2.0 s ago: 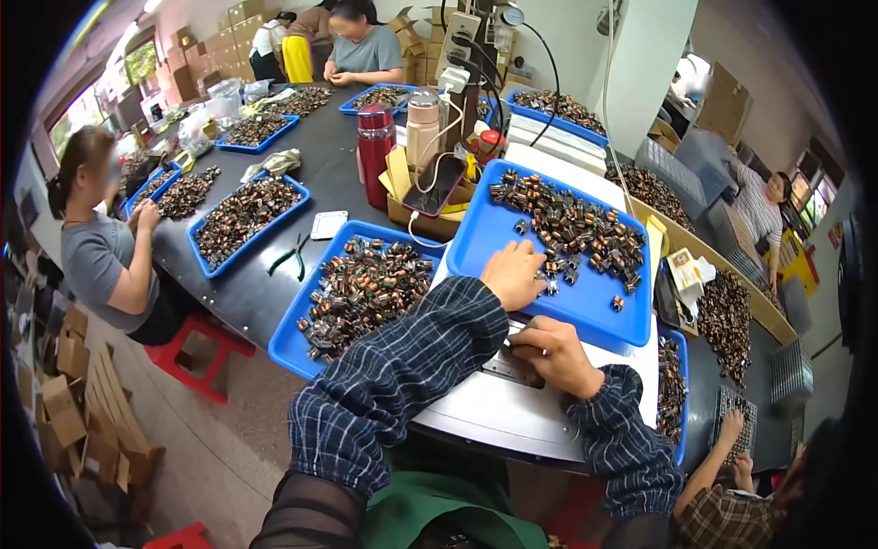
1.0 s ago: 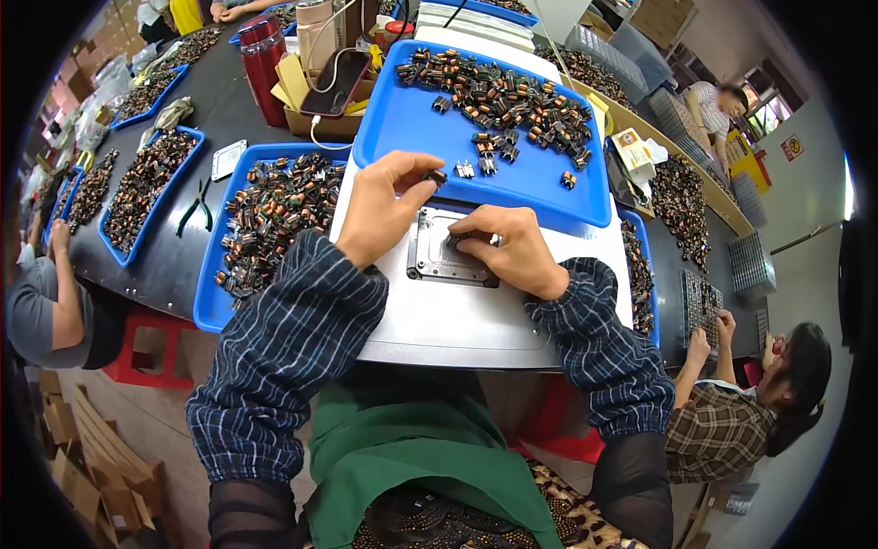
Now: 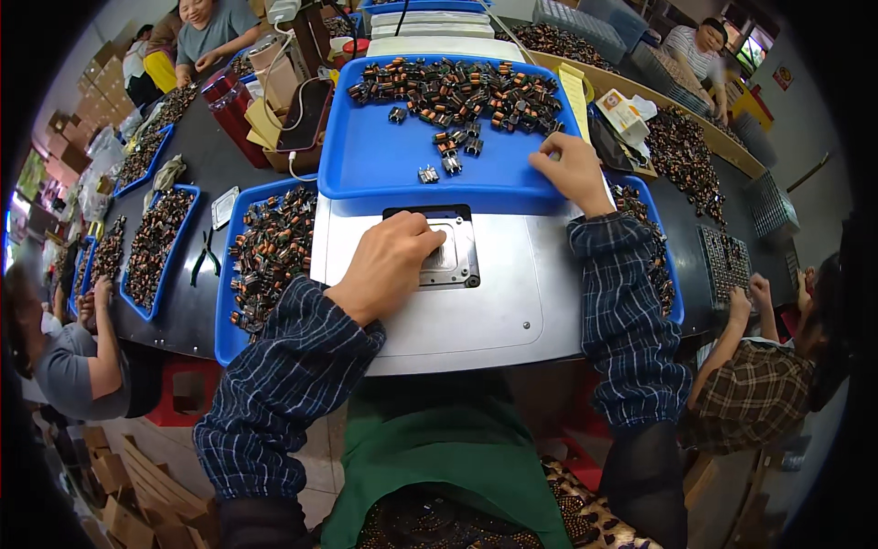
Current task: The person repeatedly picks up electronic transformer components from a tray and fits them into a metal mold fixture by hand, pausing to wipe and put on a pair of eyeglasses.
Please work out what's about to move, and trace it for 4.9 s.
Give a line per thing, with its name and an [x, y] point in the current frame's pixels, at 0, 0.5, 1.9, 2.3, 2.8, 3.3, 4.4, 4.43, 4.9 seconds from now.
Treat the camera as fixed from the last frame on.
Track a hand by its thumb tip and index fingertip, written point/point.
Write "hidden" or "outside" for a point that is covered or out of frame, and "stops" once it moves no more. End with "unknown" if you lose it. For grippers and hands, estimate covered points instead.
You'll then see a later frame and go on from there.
small copper-wound transformer: [435, 250] [284, 224] hidden hidden hidden hidden hidden hidden hidden
small copper-wound transformer: [553, 155] [445, 225] [434, 249] [479, 168] hidden hidden hidden hidden hidden
small copper-wound transformer: [428, 174] [428, 174] [398, 206] [415, 238] hidden hidden hidden hidden hidden
small copper-wound transformer: [451, 166] [451, 166] [451, 166] [451, 166] [455, 154] [477, 147] [432, 251] [432, 250] [455, 194]
left hand: [418, 248]/[438, 237] [291, 223]/[288, 206] [400, 216]/[403, 193] [414, 242]/[420, 224] [422, 248]/[438, 236] [419, 252]/[440, 241] [427, 148]/[429, 111] [425, 148]/[429, 116] [399, 150]/[398, 133]
right hand: [532, 157]/[542, 150] [447, 226]/[443, 219] [442, 253]/[434, 240] [482, 174]/[472, 153] [438, 165]/[447, 144] [483, 128]/[473, 126] [431, 251]/[437, 243] [431, 251]/[437, 243] [463, 199]/[455, 196]

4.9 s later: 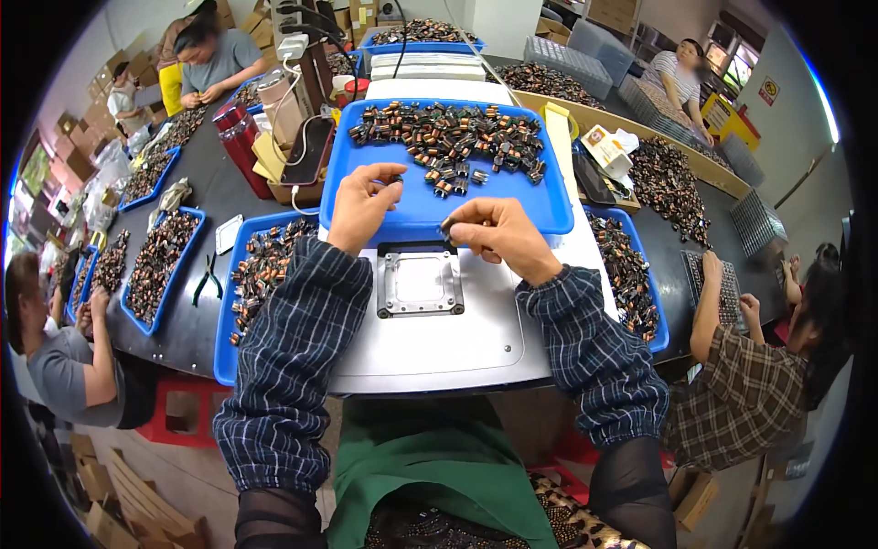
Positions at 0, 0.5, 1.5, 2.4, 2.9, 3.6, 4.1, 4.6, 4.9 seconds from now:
small copper-wound transformer: [449, 228] [425, 276] [634, 256] hidden hidden hidden hidden hidden hidden
small copper-wound transformer: [394, 178] [384, 217] [425, 275] [428, 280] [307, 252] hidden hidden hidden hidden
small copper-wound transformer: [390, 166] [390, 166] [390, 166] [390, 166] [390, 166] [391, 181] [381, 224] [407, 268] [423, 277]
small copper-wound transformer: [479, 177] [479, 177] [479, 177] [490, 180] [439, 261] [418, 269] [411, 278] [458, 203] hidden
left hand: [399, 187]/[399, 171] [387, 221]/[388, 206] [424, 278]/[429, 267] [422, 282]/[427, 271] [307, 263]/[306, 246] [398, 188]/[401, 169] [395, 227]/[398, 211] [413, 271]/[419, 255] [420, 278]/[432, 266]
right hand: [456, 232]/[449, 230] [434, 278]/[431, 266] [628, 254]/[638, 250] [485, 186]/[487, 173] [452, 267]/[448, 254] [439, 275]/[430, 253] [441, 277]/[427, 267] [477, 205]/[466, 194] [452, 189]/[466, 180]

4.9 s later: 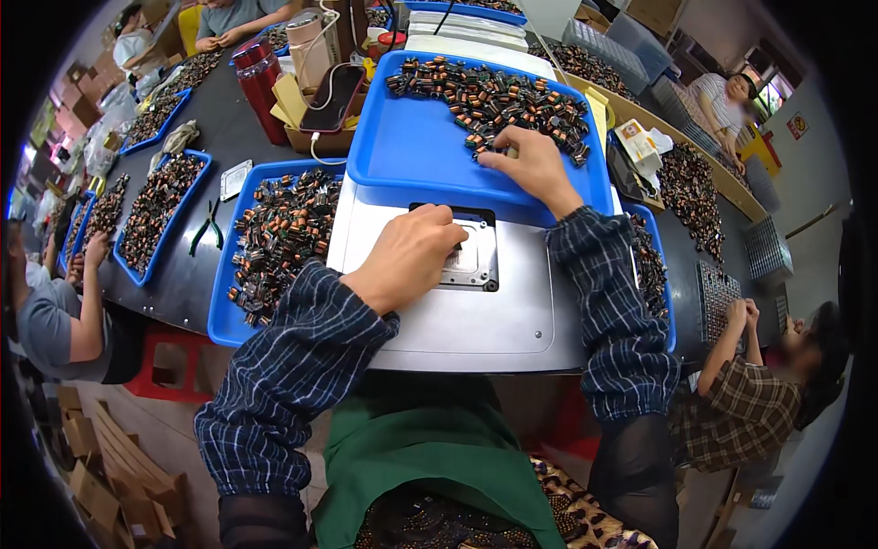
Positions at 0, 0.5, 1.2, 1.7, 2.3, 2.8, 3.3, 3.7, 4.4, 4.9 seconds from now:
small copper-wound transformer: [484, 155] [513, 152] [457, 239] [451, 248] [447, 245] hidden hidden hidden hidden hidden
small copper-wound transformer: hidden [473, 145] [473, 145] [475, 147] [400, 156] [445, 238] [436, 229] [429, 222] hidden hidden
small copper-wound transformer: hidden [486, 160] [486, 160] [486, 160] [486, 160] [486, 156] [515, 159] [474, 212] [461, 234] [467, 248]
left hand: [445, 248]/[458, 236] [441, 247]/[457, 239] [407, 160]/[415, 141] [469, 163]/[477, 148] [407, 165]/[411, 146] [443, 246]/[450, 229] [449, 249]/[460, 242] [426, 231]/[435, 213] [348, 258]/[334, 222] [371, 277]/[365, 236]
right hand: [485, 157]/[499, 149] [507, 162]/[505, 155] [461, 243]/[455, 225] [465, 251]/[449, 241] [453, 246]/[447, 239] [487, 145]/[490, 130] [505, 140]/[505, 141] [479, 219]/[475, 211] [463, 239]/[465, 228] [469, 251]/[471, 241]

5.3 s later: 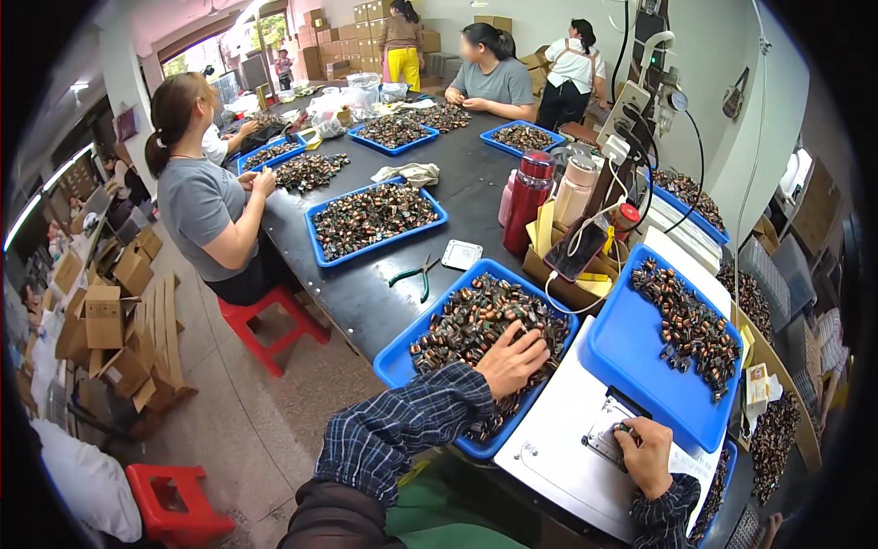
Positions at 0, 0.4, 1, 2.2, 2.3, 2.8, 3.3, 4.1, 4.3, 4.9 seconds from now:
small copper-wound transformer: hidden hidden hidden hidden hidden hidden [642, 422] [615, 426] [622, 428] hidden
small copper-wound transformer: hidden hidden hidden hidden hidden hidden [627, 346] [618, 371] [618, 380] hidden
small copper-wound transformer: hidden hidden hidden hidden hidden hidden hidden [686, 414] [686, 414] [686, 395]
left hand: [528, 367]/[545, 351] [546, 369]/[559, 344] [538, 347]/[540, 337] [635, 340]/[645, 327] [636, 339]/[645, 324] [636, 340]/[636, 328] [625, 346]/[632, 331] [617, 374]/[627, 362] [617, 389]/[631, 374] [608, 422]/[618, 420]
right hand: [619, 433]/[624, 427] [621, 427]/[626, 424] [619, 423]/[626, 421] [688, 386]/[685, 389] [691, 386]/[686, 387] [692, 407]/[699, 403] [641, 423]/[645, 414] [610, 430]/[617, 420] [623, 424]/[630, 411] [677, 399]/[678, 389]

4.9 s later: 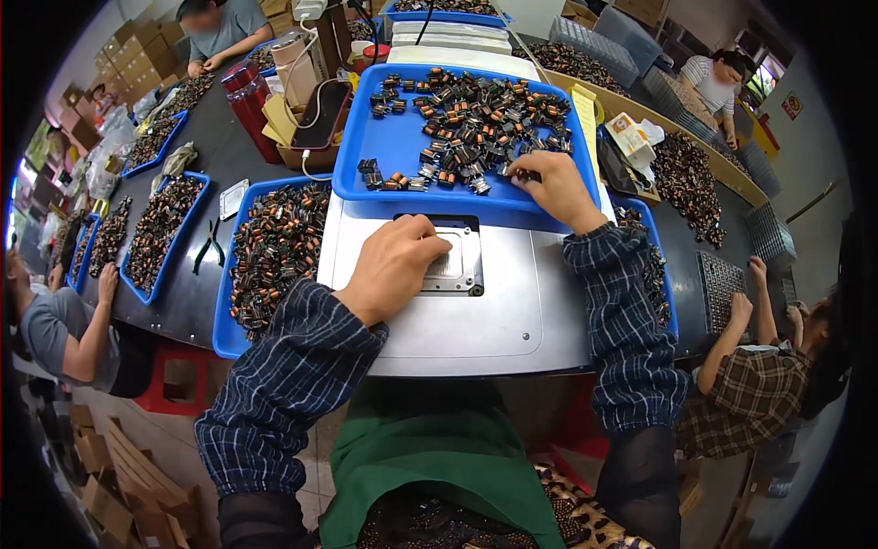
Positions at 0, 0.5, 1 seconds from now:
small copper-wound transformer: [523, 174] [568, 183] [534, 170]
right hand: [517, 185]/[511, 173] [547, 156]/[547, 157] [523, 177]/[523, 160]

